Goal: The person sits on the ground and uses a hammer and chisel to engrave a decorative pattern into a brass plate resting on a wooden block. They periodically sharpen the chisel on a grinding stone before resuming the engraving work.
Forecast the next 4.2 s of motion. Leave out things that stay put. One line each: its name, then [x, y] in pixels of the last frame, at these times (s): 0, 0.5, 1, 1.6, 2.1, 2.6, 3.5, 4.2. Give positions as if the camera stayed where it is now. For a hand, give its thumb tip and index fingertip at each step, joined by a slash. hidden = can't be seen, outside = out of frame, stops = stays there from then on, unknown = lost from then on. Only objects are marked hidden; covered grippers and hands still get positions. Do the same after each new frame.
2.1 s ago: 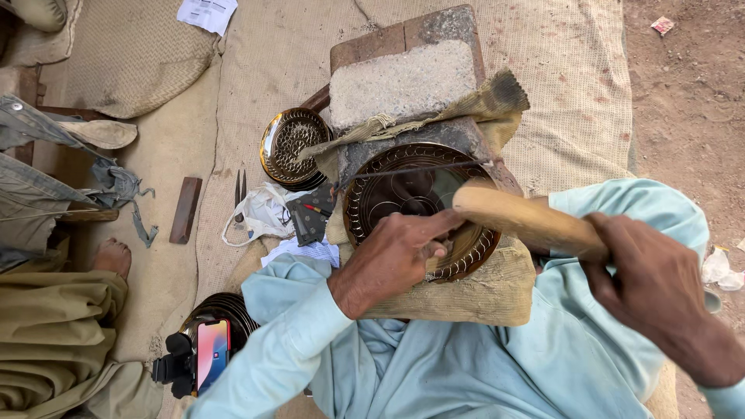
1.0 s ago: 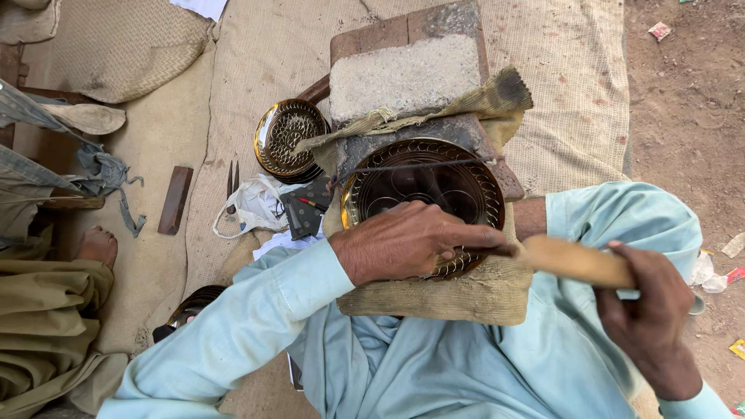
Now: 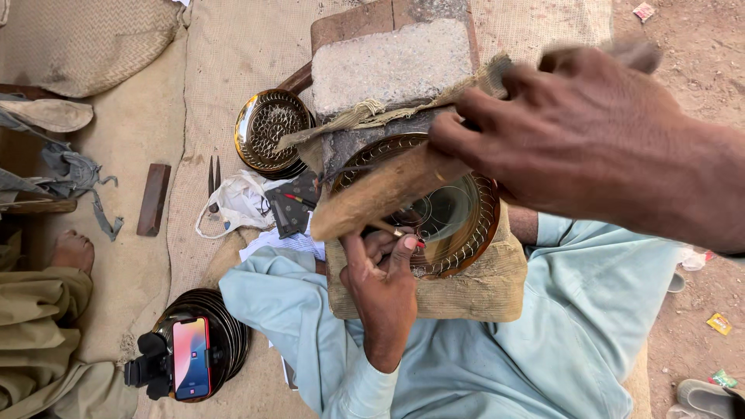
wooden mallet stick: [425, 169] [490, 169] [561, 251] [672, 266] [580, 180] [428, 180] [459, 165] [629, 226]
small engraving chisel: [390, 229] [415, 215] [459, 247] [488, 259] [451, 214] [394, 230] [410, 218] [469, 235]
left hand: [412, 237]/[375, 214] [424, 236]/[409, 193] [437, 256]/[491, 224] [434, 256]/[513, 245] [436, 235]/[454, 192] [411, 237]/[386, 210] [423, 234]/[407, 199] [443, 253]/[478, 215]
right hand: [496, 159]/[462, 116] [571, 186]/[565, 142] [596, 262]/[618, 234] [601, 263]/[641, 245] [590, 220]/[598, 178] [537, 176]/[494, 128] [553, 160]/[536, 120] [591, 250]/[609, 217]

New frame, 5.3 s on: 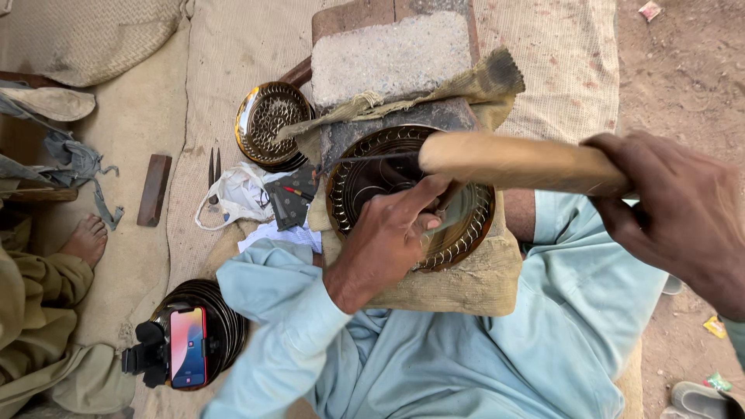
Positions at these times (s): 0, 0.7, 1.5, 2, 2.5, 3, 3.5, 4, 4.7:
wooden mallet stick: [530, 164] [427, 177] [469, 152] [597, 180] [649, 249] [503, 148] [379, 157] [435, 157] [546, 196]
small engraving chisel: [442, 199] [404, 218] [420, 202] [487, 217] [496, 237] [435, 190] [387, 202] [415, 204] [459, 206]
left hand: [423, 223]/[448, 173] [419, 217]/[386, 200] [437, 214]/[410, 178] [449, 221]/[510, 201] [429, 227]/[508, 223] [418, 205]/[437, 153] [417, 208]/[385, 187] [422, 203]/[415, 181] [433, 212]/[484, 181]
right hand: [588, 194]/[598, 147] [530, 160]/[484, 112] [578, 146]/[556, 111] [588, 221]/[625, 193] [572, 246]/[592, 230] [586, 176]/[588, 120] [529, 166]/[483, 98] [554, 155]/[555, 104] [597, 218]/[607, 207]

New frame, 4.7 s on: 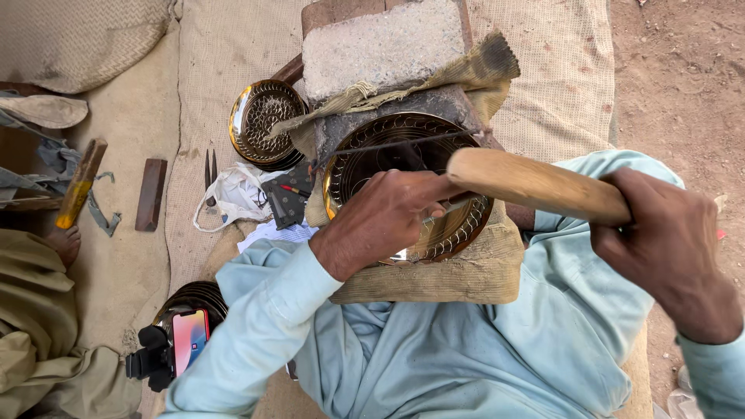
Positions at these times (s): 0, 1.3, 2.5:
wooden mallet stick: [544, 187] [526, 166] [426, 148]
small engraving chisel: [456, 200] [451, 192] [395, 198]
left hand: [431, 208]/[480, 174] [431, 203]/[471, 169] [413, 210]/[385, 176]
right hand: [595, 207]/[605, 195] [578, 189]/[593, 156] [532, 143]/[514, 92]

